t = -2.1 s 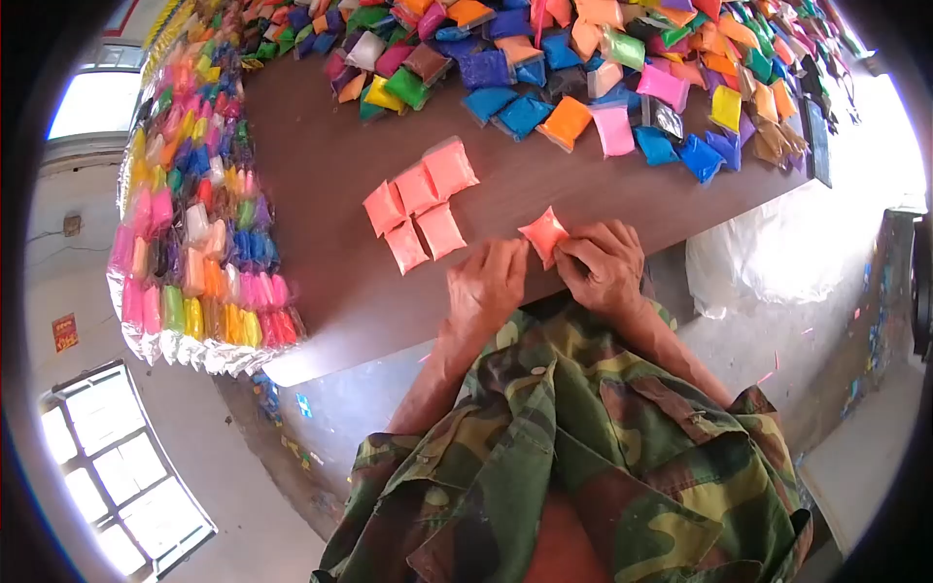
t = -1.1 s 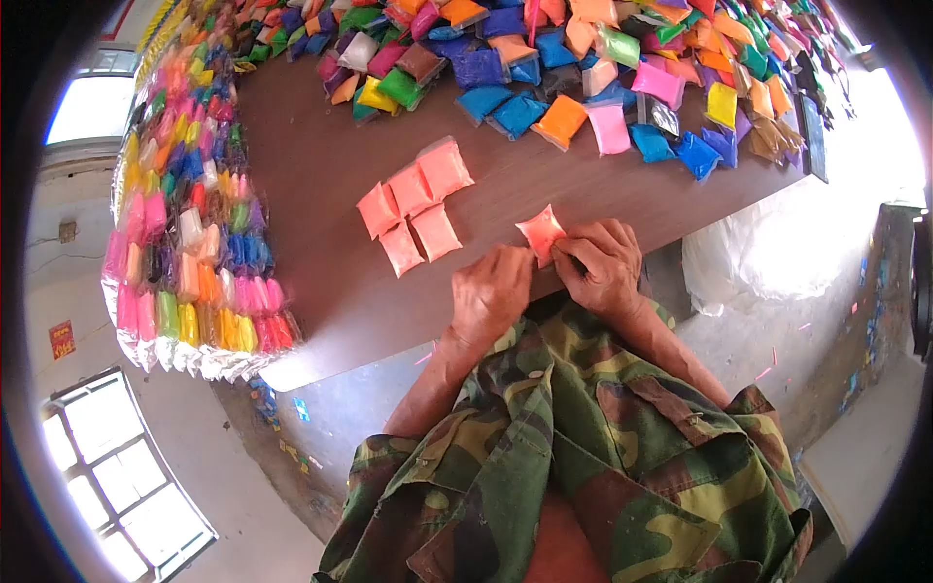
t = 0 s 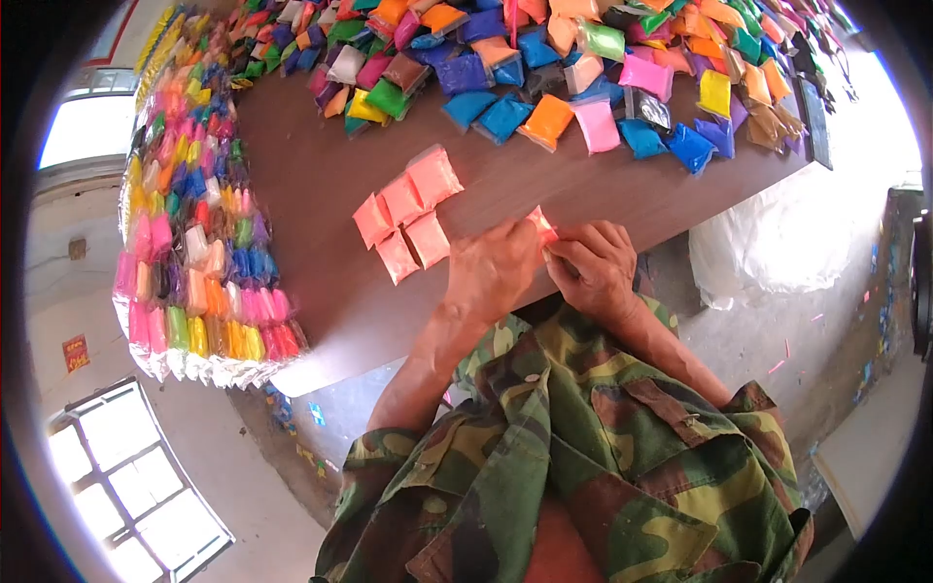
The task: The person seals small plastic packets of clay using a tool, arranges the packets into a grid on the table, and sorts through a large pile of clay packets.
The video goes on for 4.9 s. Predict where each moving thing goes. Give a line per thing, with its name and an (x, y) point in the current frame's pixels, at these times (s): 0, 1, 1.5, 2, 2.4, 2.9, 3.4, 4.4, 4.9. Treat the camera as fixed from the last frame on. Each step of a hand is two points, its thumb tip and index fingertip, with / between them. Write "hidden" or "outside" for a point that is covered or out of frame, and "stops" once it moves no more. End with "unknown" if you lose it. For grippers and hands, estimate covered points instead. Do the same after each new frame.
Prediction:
salmon pink clay packet: (541, 227) (524, 242) (521, 242) (525, 241) (555, 242) (559, 246) (551, 248) stops
small pink plastic tool: hidden (478, 250) (481, 260) (487, 257) (518, 256) (514, 242) (521, 235) stops
left hand: (531, 241)/(522, 246) (475, 263)/(467, 267) (477, 272)/(471, 274) (482, 268)/(476, 270) (511, 267)/(505, 266) (509, 253)/(504, 252) (517, 252)/(512, 249) stops
right hand: (551, 252)/(555, 251) (531, 286)/(520, 231) (542, 272)/(521, 230) (541, 270)/(526, 239) (550, 252)/(560, 211) (558, 254)/(567, 211) (565, 259)/(567, 234) (566, 263)/(569, 240) (570, 263)/(562, 251)

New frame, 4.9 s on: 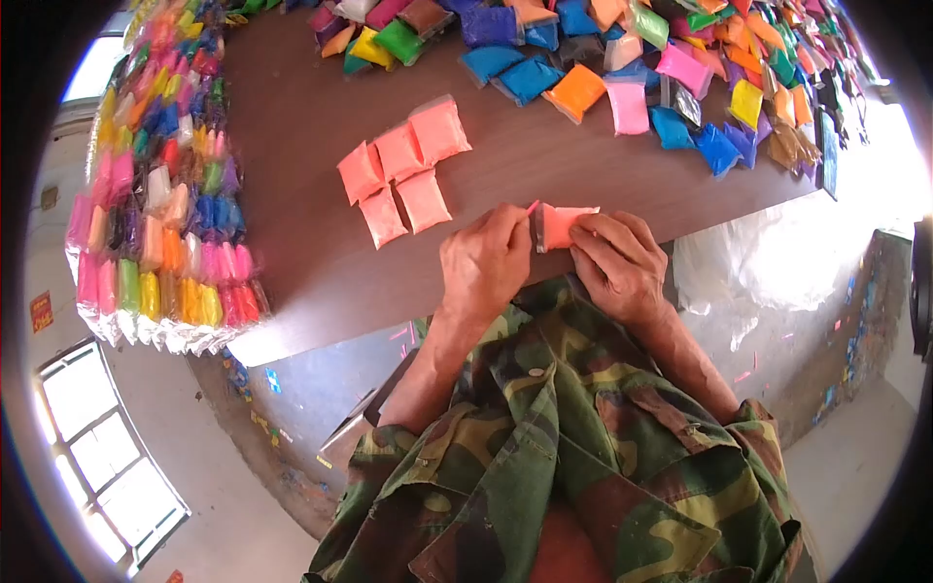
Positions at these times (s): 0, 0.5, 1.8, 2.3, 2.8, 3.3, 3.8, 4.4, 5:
salmon pink clay packet: (564, 226) (566, 225) (547, 221) (549, 216) (550, 219) (470, 180) (463, 182) stops
small pink plastic tool: (531, 208) (516, 222) (460, 239) (461, 238) (349, 251) (353, 250) (307, 212) (289, 118) (289, 118)
left hand: (522, 220)/(519, 216) (505, 236)/(503, 235) (457, 254)/(451, 253) (458, 252)/(452, 249) (351, 264)/(348, 263) (354, 261)/(350, 262) (307, 224)/(306, 227) (289, 126)/(289, 129) (289, 127)/(289, 130)
right hand: (582, 246)/(579, 232) (577, 249)/(573, 231) (554, 287)/(552, 225) (557, 276)/(549, 230) (555, 243)/(553, 219) (464, 206)/(466, 176) (472, 191)/(468, 166) (373, 42)/(372, 35) (356, 14)/(351, 4)

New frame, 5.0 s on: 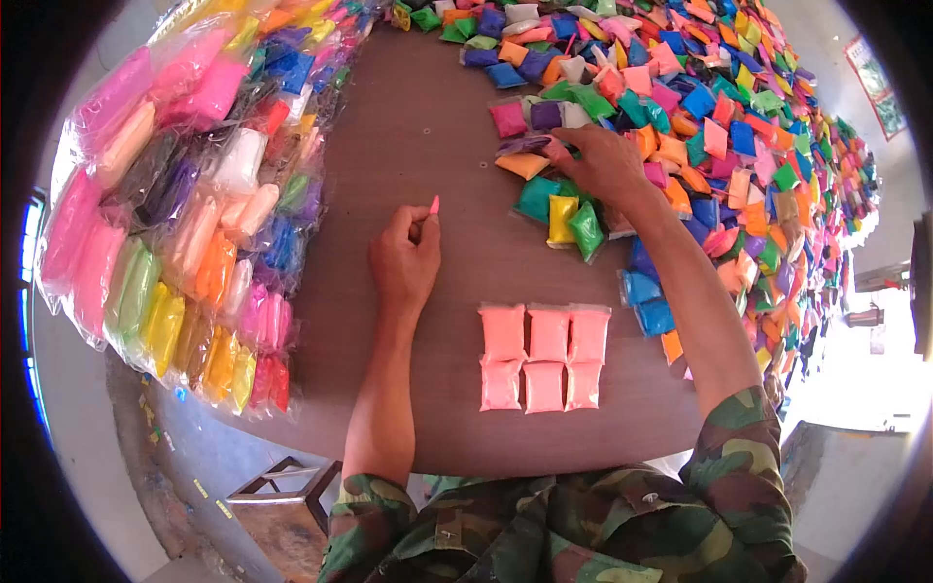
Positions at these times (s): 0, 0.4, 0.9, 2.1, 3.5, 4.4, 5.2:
salmon pink clay packet: (555, 150) (555, 142) (633, 272) (641, 451) (636, 452) (645, 447) (643, 420)
small pink plastic tool: (434, 206) (433, 206) (432, 205) (617, 451) (614, 455) (618, 455) (588, 442)
left hand: (430, 217)/(425, 217) (430, 217)/(425, 217) (428, 214)/(424, 213) (641, 460)/(632, 441) (635, 453)/(628, 451) (636, 454)/(625, 449) (609, 444)/(590, 440)
right hand: (561, 154)/(557, 134) (562, 147)/(563, 142) (655, 271)/(631, 296) (649, 464)/(631, 451) (642, 452)/(629, 443) (652, 453)/(640, 441) (626, 446)/(651, 422)

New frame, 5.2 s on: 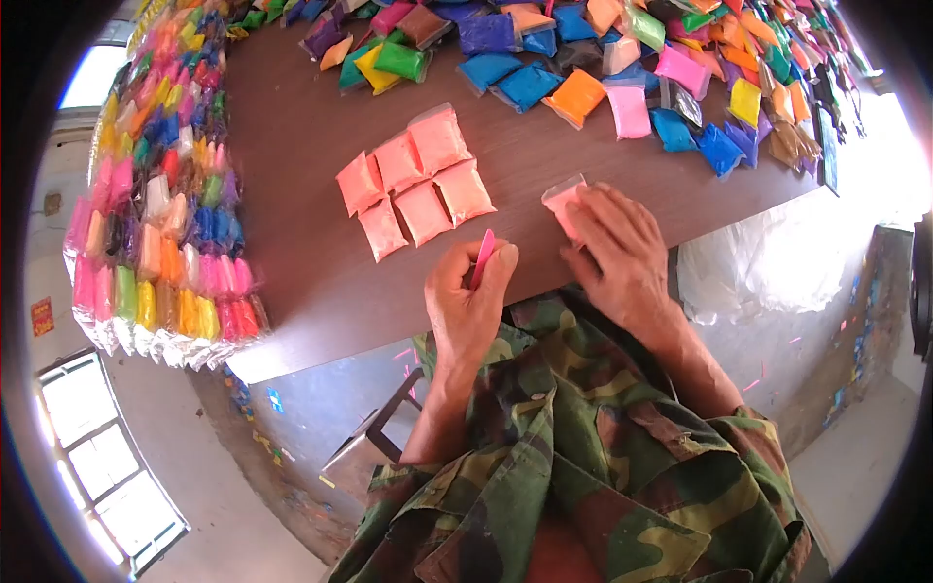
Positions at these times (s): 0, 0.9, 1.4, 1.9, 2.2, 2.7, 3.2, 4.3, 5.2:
salmon pink clay packet: (569, 208) (570, 202) (571, 210) (568, 203) (570, 207) (575, 211) (581, 223) (593, 219) (591, 212)
small pink plastic tool: (484, 255) (481, 259) (480, 259) (485, 256) (485, 253) (485, 251) (491, 247) (561, 233) (563, 200)
left hand: (507, 249)/(496, 254) (499, 255)/(496, 258) (496, 254)/(494, 255) (496, 254)/(496, 256) (494, 256)/(492, 259) (491, 259)/(493, 251) (494, 253)/(497, 250) (551, 243)/(551, 234) (550, 205)/(546, 209)
right hand: (573, 253)/(571, 204) (560, 292)/(562, 220) (567, 286)/(570, 213) (560, 276)/(566, 204) (566, 269)/(567, 202) (593, 208)/(596, 181) (594, 254)/(586, 208) (602, 270)/(590, 233) (597, 265)/(597, 228)

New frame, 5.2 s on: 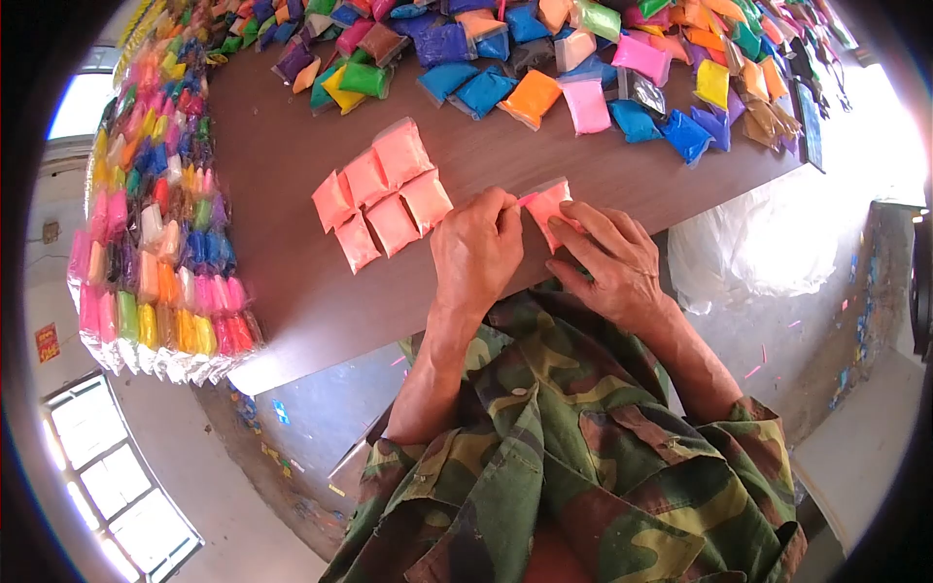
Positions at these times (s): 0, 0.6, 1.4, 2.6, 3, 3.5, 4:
small pink plastic tool: (523, 201) (563, 177) (554, 166) hidden (533, 176) (550, 169) (551, 159)
left hand: (511, 207)/(507, 212) (549, 187)/(544, 190) (543, 170)/(537, 171) (538, 215)/(534, 213) (522, 185)/(515, 189) (535, 177)/(529, 177) (537, 166)/(531, 167)
right hand: (562, 263)/(555, 226) (564, 250)/(561, 219) (565, 246)/(563, 220) (569, 237)/(571, 221) stops

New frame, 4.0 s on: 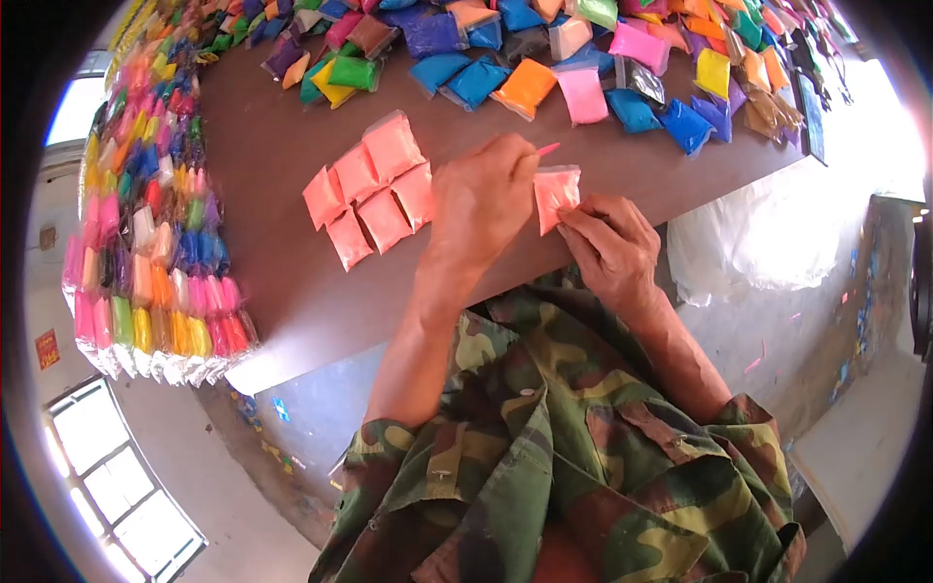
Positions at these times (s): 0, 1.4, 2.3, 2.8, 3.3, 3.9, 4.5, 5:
small pink plastic tool: (547, 150) hidden (558, 254) (462, 267) (450, 262) (450, 260) (450, 262) (440, 263)
left hand: (532, 158)/(525, 159) (527, 227)/(523, 227) (533, 270)/(536, 265) (455, 279)/(449, 279) (446, 278)/(440, 278) (446, 274)/(441, 274) (445, 278)/(440, 278) (435, 279)/(430, 275)
right hand: (566, 226)/(568, 215) (564, 210)/(568, 204) (567, 209)/(568, 199) (546, 268)/(541, 206) (550, 272)/(545, 210) (565, 262)/(561, 202) unknown

